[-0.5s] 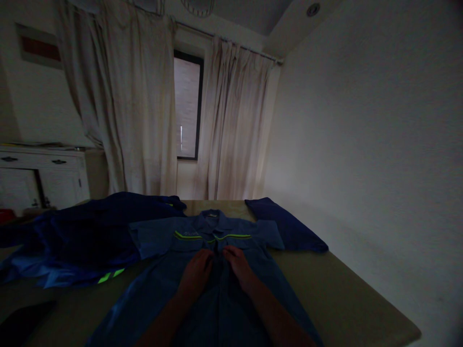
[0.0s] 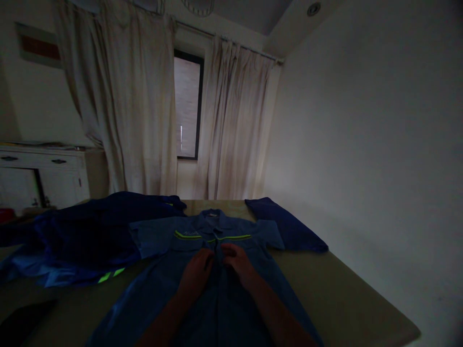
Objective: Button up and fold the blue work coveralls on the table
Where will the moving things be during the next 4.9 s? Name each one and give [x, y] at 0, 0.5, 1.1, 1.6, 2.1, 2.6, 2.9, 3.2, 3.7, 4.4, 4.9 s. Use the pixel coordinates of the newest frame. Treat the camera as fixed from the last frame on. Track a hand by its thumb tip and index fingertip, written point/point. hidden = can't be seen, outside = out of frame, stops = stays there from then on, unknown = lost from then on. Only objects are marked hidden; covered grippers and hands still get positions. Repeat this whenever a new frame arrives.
right hand: [223, 261]/[218, 247] [220, 257]/[219, 256] [216, 261]/[214, 259] [217, 254]/[215, 265] [215, 260]/[214, 260] [214, 263]/[213, 261] [214, 263]/[213, 261] [215, 260]/[214, 258] [216, 256]/[214, 257] [215, 262]/[214, 259] [215, 263]/[215, 260]

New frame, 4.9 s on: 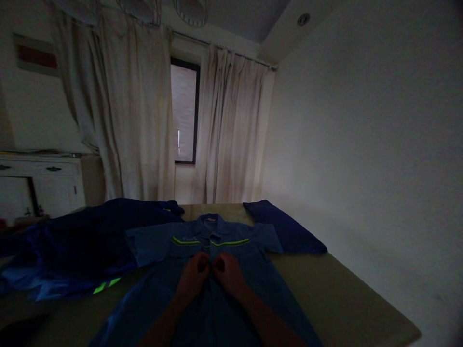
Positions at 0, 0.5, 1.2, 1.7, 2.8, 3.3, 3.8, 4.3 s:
light blue short-sleeved work shirt: [211, 281] [210, 283] [210, 283] [208, 285] [212, 282] [207, 267] [207, 262] [213, 256]
left hand: [208, 265]/[210, 259] [206, 261]/[211, 260] [212, 263]/[210, 258] [210, 264]/[209, 257] [208, 258]/[209, 266] [168, 238]/[170, 231] [189, 223]/[190, 221] [173, 245]/[180, 232]
right hand: [214, 268]/[214, 266] [216, 264]/[214, 262] [214, 266]/[214, 265] [215, 266]/[213, 263] [219, 253]/[216, 252] [242, 232]/[246, 228] [239, 227]/[239, 223] [253, 249]/[253, 244]

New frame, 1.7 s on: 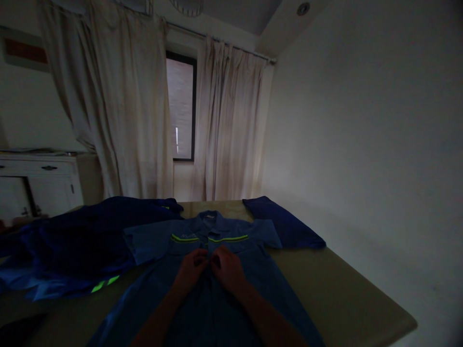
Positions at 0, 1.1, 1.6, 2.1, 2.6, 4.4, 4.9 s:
light blue short-sleeved work shirt: [208, 280] [211, 278] [207, 263] [207, 258] [213, 252] [210, 248] [206, 249]
left hand: [210, 260]/[209, 253] [208, 255]/[208, 262] [167, 235]/[169, 228] [188, 220]/[189, 218] [172, 242]/[179, 229] unknown
right hand: [214, 262]/[212, 260] [218, 250]/[216, 248] [241, 228]/[245, 224] [238, 223]/[238, 219] [252, 245]/[252, 240] [162, 272]/[158, 249] unknown

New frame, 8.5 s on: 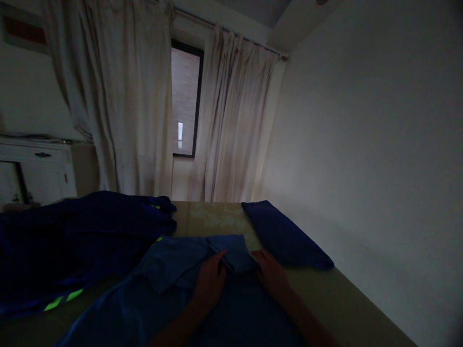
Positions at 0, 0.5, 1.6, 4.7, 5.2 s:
light blue short-sleeved work shirt: [192, 294] [188, 300] [196, 302] [191, 273] [191, 286]
left hand: [220, 264]/[225, 251] [224, 275]/[234, 264] [167, 238]/[171, 236] unknown
right hand: [259, 268]/[249, 253] [256, 266]/[248, 257] [250, 268]/[239, 262] [267, 274]/[270, 266] [290, 298]/[283, 284]

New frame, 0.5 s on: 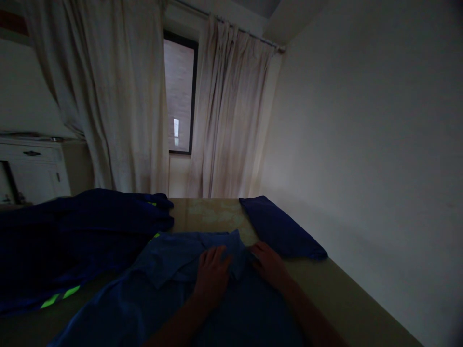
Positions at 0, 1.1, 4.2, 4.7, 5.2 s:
light blue short-sleeved work shirt: [187, 294] [195, 296] [188, 269] [188, 282] [195, 320]
left hand: [222, 269]/[232, 259] [165, 235]/[169, 233] unknown
right hand: [254, 260]/[246, 251] [248, 262]/[237, 256] [264, 267]/[267, 259] [286, 289]/[279, 276] [252, 294]/[248, 256]

